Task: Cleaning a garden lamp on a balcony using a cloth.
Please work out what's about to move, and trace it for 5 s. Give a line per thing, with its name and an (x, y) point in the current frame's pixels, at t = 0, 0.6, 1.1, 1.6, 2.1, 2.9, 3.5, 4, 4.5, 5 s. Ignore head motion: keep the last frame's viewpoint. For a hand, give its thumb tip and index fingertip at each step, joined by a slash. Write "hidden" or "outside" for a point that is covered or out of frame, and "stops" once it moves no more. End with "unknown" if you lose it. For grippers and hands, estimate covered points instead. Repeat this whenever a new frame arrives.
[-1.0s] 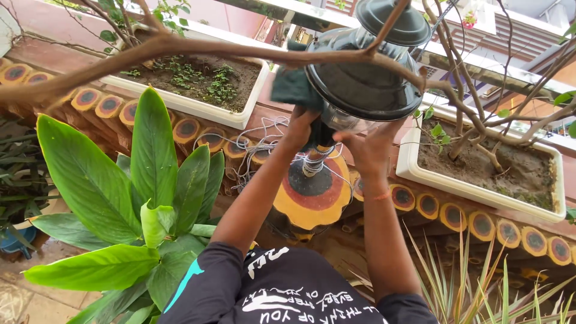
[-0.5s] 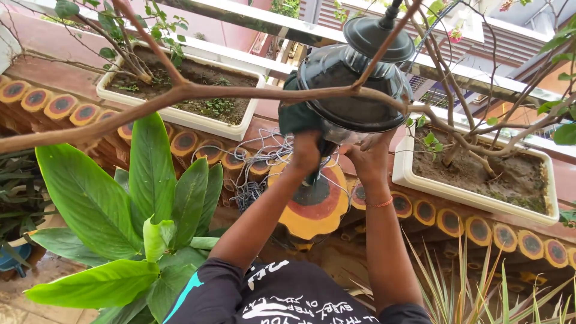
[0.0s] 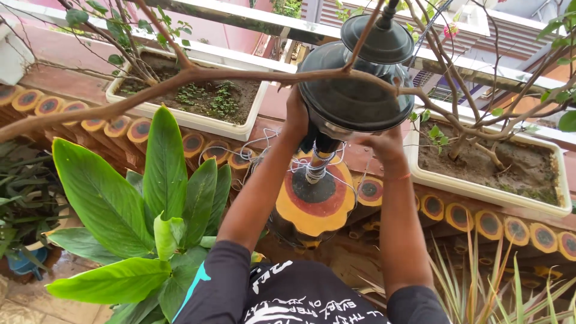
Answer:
dark green cloth: (309, 137) (305, 135) (315, 136) (346, 117) (328, 130) (297, 85) (311, 98) (319, 104) (297, 75) (247, 54)
left hand: (303, 84)/(317, 79) (305, 76)/(320, 74) (373, 142)/(354, 118) (342, 136)/(343, 116) (342, 147)/(352, 125) (315, 59)/(313, 58) (312, 68)/(312, 55) (314, 74)/(322, 51) (319, 41)/(322, 39) (242, 25)/(250, 8)
right hand: (357, 137)/(376, 95) (395, 118)/(411, 83) (380, 123)/(408, 98) (376, 136)/(397, 106) (389, 139)/(399, 104) (387, 116)/(404, 95) (367, 93)/(386, 69) (374, 93)/(385, 64) (353, 97)/(393, 63) (366, 106)/(387, 69)

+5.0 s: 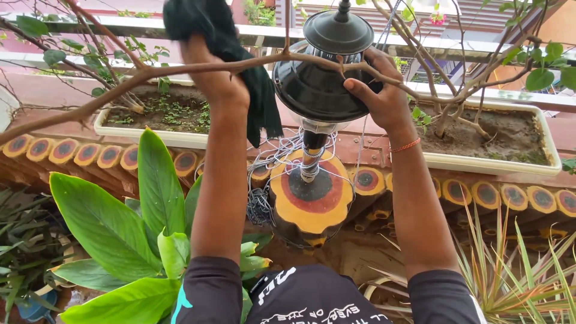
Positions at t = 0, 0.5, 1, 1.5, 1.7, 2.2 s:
dark green cloth: (229, 59) (353, 15) (310, 81) (357, 76) (347, 84) (342, 64)
left hand: (220, 33)/(225, 17) (364, 5)/outside (373, 81)/(365, 43) (393, 1)/outside (377, 46)/(368, 32) (346, 60)/(326, 47)
right hand: (346, 87)/(360, 52) (341, 81)/(362, 43) (354, 80)/(362, 52) (345, 84)/(348, 67) (344, 87)/(352, 63) (334, 83)/(357, 45)

